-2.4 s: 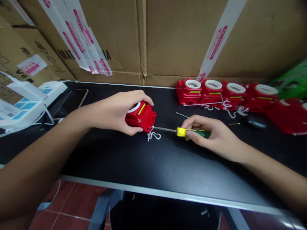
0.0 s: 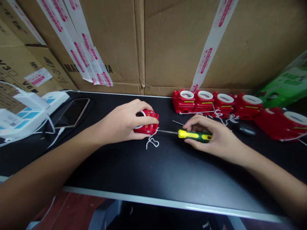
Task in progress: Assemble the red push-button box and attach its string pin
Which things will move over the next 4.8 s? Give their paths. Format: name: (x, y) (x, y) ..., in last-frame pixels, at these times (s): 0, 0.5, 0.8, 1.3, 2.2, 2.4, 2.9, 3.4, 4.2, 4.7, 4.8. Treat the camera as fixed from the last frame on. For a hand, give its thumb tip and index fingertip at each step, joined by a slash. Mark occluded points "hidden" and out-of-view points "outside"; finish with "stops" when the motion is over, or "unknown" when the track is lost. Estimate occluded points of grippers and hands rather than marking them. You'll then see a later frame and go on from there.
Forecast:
left hand: (149, 131)/(156, 123) (148, 133)/(156, 133) (148, 133)/(155, 133) (148, 135)/(155, 136) (148, 132)/(154, 131) (147, 131)/(154, 131) (148, 131)/(155, 131) (148, 130)/(155, 129) (147, 131)/(155, 131) (148, 129)/(153, 127) (149, 130)/(153, 127)
right hand: (184, 140)/(186, 131) (187, 136)/(192, 125) (186, 139)/(189, 131) (188, 136)/(187, 138) (187, 140)/(189, 130) (190, 137)/(190, 130) (190, 138)/(192, 128) (193, 135)/(197, 130) (194, 137)/(196, 133) (194, 136)/(193, 128) (193, 136)/(193, 130)

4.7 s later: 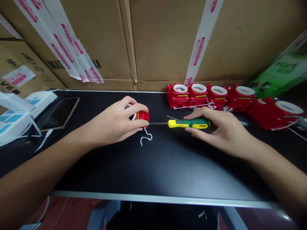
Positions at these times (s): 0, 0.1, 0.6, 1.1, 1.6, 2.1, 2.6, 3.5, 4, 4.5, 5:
red plastic box with white ring: (141, 116) (141, 117) (140, 117) (138, 117) (127, 119) (110, 108) (110, 108) (110, 108) (119, 122) stops
green and yellow screwdriver: (177, 123) (177, 125) (176, 125) (187, 118) (172, 128) (170, 134) stops
metal T-shaped pin: (174, 118) (174, 118) (174, 118) (174, 118) (174, 118) (174, 118) (174, 118) (185, 118) (178, 110) (119, 149) (182, 95)
white string: (146, 136) (146, 136) (146, 136) (146, 136) (146, 136) (146, 136) (137, 130) (137, 126) (127, 134) (132, 127) (152, 116)
left hand: (140, 126)/(146, 124) (142, 127)/(146, 124) (141, 126)/(146, 125) (141, 127)/(145, 125) (132, 121)/(137, 116) (139, 124)/(138, 128) (134, 127)/(141, 126) (148, 129)/(145, 131) (123, 109)/(132, 115) (133, 116)/(131, 106) (132, 121)/(133, 118)
right hand: (187, 131)/(186, 122) (186, 131)/(186, 125) (186, 131)/(186, 122) (196, 121)/(199, 116) (181, 135)/(175, 127) (183, 127)/(179, 124) (186, 119)/(184, 115) (187, 122)/(187, 122) (175, 125)/(172, 123) (133, 139)/(131, 143) (169, 105)/(176, 110)

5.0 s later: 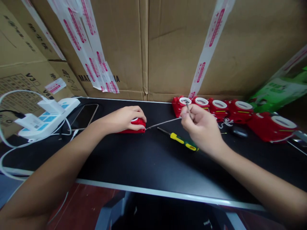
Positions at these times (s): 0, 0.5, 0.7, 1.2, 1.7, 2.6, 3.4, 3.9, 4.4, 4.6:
metal T-shaped pin: (189, 111) (197, 116) (196, 125) (185, 132) (180, 129) (170, 141) (172, 134) stops
white string: (164, 123) (166, 129) (161, 134) (161, 135) (157, 133) hidden (159, 133) (159, 134) (161, 132) (160, 131)
left hand: (144, 127)/(144, 124) (146, 127)/(150, 125) (161, 137)/(168, 131) (168, 139)/(167, 135) (161, 138)/(156, 138) (165, 133)/(154, 142) (166, 137)/(161, 138) (164, 138)/(163, 138) (167, 140)/(164, 136) (167, 142)/(164, 134)
right hand: (177, 115)/(183, 119) (185, 116)/(188, 121) (175, 129)/(177, 133) (164, 141)/(170, 140) (177, 132)/(173, 146) (169, 146)/(164, 154) (174, 142)/(169, 150) (174, 144)/(170, 148) (176, 142)/(170, 145) (175, 143)/(170, 145)

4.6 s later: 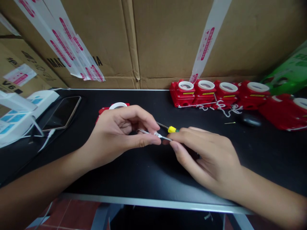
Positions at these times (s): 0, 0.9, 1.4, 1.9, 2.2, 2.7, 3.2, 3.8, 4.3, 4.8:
metal T-shaped pin: (167, 139) (166, 137) (177, 125) (182, 134) (180, 134) (176, 140) (167, 142) (167, 146) (165, 142) (166, 140)
white string: (146, 132) (147, 136) (151, 130) (156, 139) (148, 142) (144, 137) (143, 130) (148, 135) (144, 130) (144, 131)
left hand: (162, 143)/(157, 132) (156, 140)/(159, 131) (159, 134)/(155, 124) (159, 145)/(158, 139) (162, 145)/(162, 141) (153, 141)/(156, 144) (160, 134)/(154, 134) (164, 140)/(166, 139) (162, 136)/(160, 134) (163, 136)/(160, 134)
right hand: (172, 143)/(165, 146) (174, 140)/(169, 142) (175, 135)/(171, 137) (166, 137)/(166, 140) (164, 136)/(167, 142) (177, 133)/(172, 153) (166, 142)/(162, 154) (164, 145)/(162, 161) (166, 144)/(160, 153) (167, 143)/(162, 152)

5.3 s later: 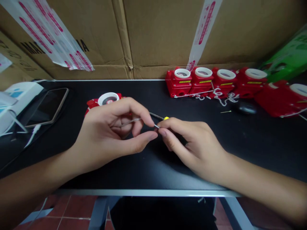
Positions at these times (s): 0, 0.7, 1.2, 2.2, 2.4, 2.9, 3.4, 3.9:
metal T-shaped pin: (159, 128) (159, 130) (160, 128) (153, 137) (152, 136) (152, 141) (169, 143) (163, 136)
white string: (133, 121) (135, 119) (136, 117) (140, 122) (139, 126) (146, 135) (159, 121) (155, 117)
right hand: (160, 132)/(162, 143) (162, 134)/(157, 141) (162, 133)/(159, 141) (158, 140)/(156, 145) (156, 139)/(154, 140) (150, 137)/(150, 123) (167, 113)/(169, 115) (159, 124)/(157, 124)

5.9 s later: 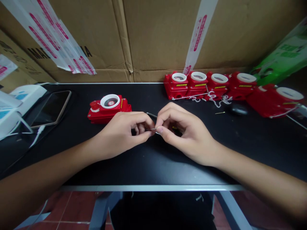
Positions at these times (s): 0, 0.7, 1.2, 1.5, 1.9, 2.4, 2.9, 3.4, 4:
white string: (153, 130) (155, 126) (153, 121) (155, 119) (154, 122) (158, 117) (155, 121) (154, 118) (153, 121)
left hand: (153, 133)/(152, 135) (148, 131)/(150, 132) (143, 129)/(148, 125) (148, 129)/(148, 126) (146, 124)/(148, 125) (149, 130)/(151, 127) (148, 126)/(147, 129) (153, 124)/(155, 128) (154, 128)/(156, 129)
right hand: (157, 129)/(158, 132) (158, 125)/(165, 127) (159, 117)/(163, 120) (160, 115)/(164, 118) (158, 121)/(163, 122) (160, 114)/(167, 117) (160, 120)/(165, 121) (156, 119)/(161, 120) (152, 126)/(159, 121)

